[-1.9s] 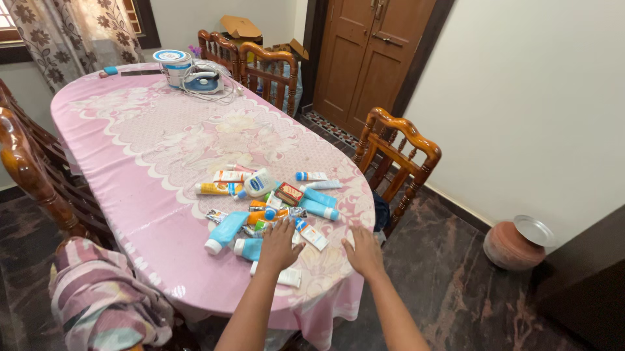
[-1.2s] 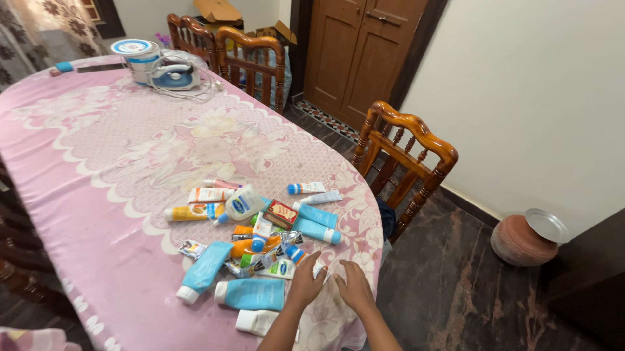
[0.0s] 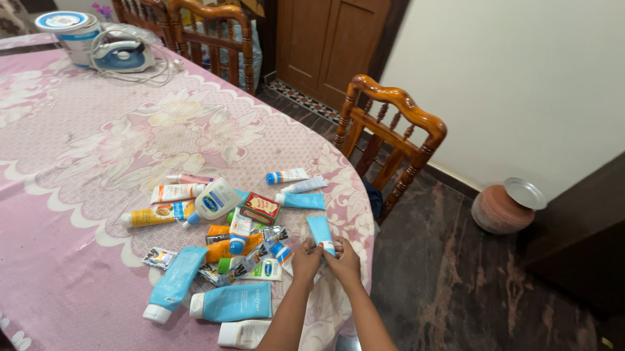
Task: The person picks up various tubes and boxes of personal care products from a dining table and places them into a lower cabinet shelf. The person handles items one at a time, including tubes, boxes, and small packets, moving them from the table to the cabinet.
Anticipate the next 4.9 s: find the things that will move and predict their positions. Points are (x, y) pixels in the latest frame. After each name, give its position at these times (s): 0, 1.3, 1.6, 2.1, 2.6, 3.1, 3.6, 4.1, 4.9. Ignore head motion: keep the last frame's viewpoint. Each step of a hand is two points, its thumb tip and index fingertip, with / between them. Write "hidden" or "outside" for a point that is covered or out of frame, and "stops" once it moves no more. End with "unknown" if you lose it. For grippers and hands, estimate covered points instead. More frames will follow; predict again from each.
slim light blue tube: (321, 235) outside outside hidden hidden hidden hidden hidden hidden
left hand: (322, 246)/(318, 243) outside outside unknown
right hand: (322, 251)/(335, 237) outside outside unknown

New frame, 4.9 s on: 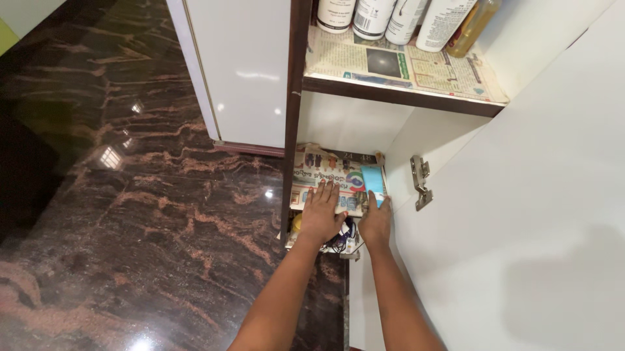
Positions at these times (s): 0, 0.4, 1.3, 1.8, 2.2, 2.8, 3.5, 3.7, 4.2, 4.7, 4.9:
left hand: (344, 214)/(335, 183) (333, 229)/(325, 189) outside unknown
right hand: (368, 214)/(372, 190) (353, 234)/(367, 206) outside unknown

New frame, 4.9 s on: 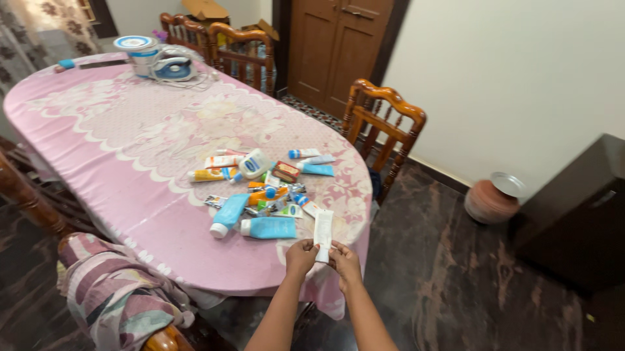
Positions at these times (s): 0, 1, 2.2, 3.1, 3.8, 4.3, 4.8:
white tube: (322, 235) outside outside hidden hidden hidden hidden
left hand: (319, 245)/(315, 242) outside outside unknown
right hand: (330, 250)/(330, 242) outside outside unknown

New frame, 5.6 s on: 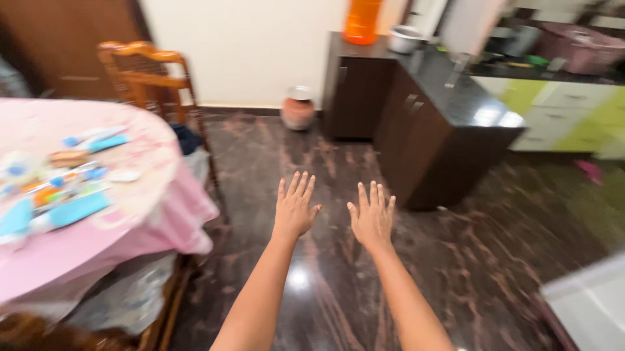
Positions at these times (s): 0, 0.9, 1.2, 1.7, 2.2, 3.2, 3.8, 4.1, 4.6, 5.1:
wide blue tube with white cap: (74, 210) (74, 210) (74, 210) (91, 204) (108, 208) (242, 174) (395, 224) (464, 267) (543, 340) outside
left hand: (320, 207)/(312, 176) (94, 226)/(64, 213) (85, 225)/(61, 216) (93, 222)/(67, 213) (106, 218)/(101, 225) (238, 184)/(235, 185) (387, 232)/(380, 226) (455, 272)/(447, 265) (530, 341)/(519, 327) outside
right hand: (350, 205)/(363, 183) (139, 209)/(141, 194) (125, 221)/(124, 214) (117, 224)/(121, 219) (128, 218)/(129, 212) (249, 191)/(251, 180) (395, 241)/(398, 230) (464, 288)/(470, 276) outside/(550, 349) outside

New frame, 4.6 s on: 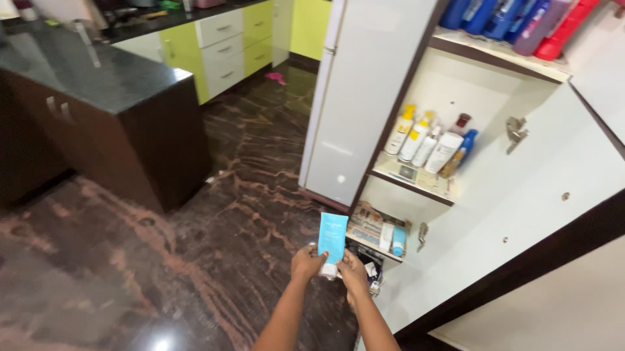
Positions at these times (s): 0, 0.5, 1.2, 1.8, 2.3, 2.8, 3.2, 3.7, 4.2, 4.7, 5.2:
wide blue tube with white cap: (332, 241) (371, 237) (377, 217) (376, 215) (377, 220) stops
left hand: (327, 254)/(317, 248) (369, 246)/(362, 241) (370, 221)/(361, 214) (373, 219)/(368, 206) (376, 214)/(372, 194) (342, 211)/(336, 185) (281, 219)/(266, 191) (101, 293)/(50, 269) outside unknown
right hand: (338, 260)/(338, 247) (366, 260)/(374, 241) (372, 226)/(381, 216) (373, 222)/(382, 212) (381, 214)/(393, 202) (360, 213)/(372, 195) (302, 215)/(311, 190) (151, 265)/(150, 227) outside outside unknown

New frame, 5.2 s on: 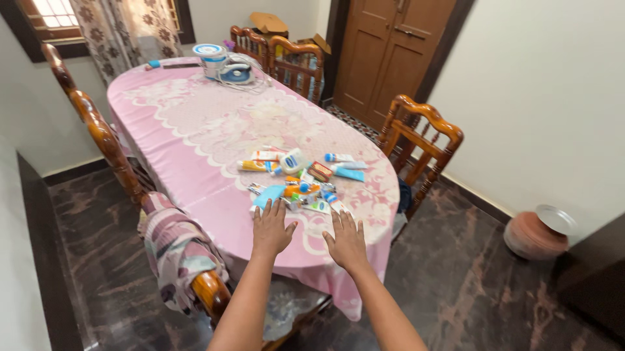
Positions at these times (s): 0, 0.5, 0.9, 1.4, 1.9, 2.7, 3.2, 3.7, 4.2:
wide glossy blue tube with white cap: (269, 196) (269, 196) (269, 199) (268, 203) (282, 196) (393, 241) outside outside outside
left hand: (295, 223)/(281, 201) (264, 203)/(251, 193) (258, 200)/(250, 197) (256, 208)/(252, 211) (275, 205)/(269, 205) (379, 252)/(374, 245) outside outside outside
right hand: (324, 234)/(335, 211) (292, 216)/(300, 200) (277, 217)/(282, 213) (269, 211)/(269, 212) (285, 204)/(286, 199) (387, 261)/(400, 250) outside outside outside

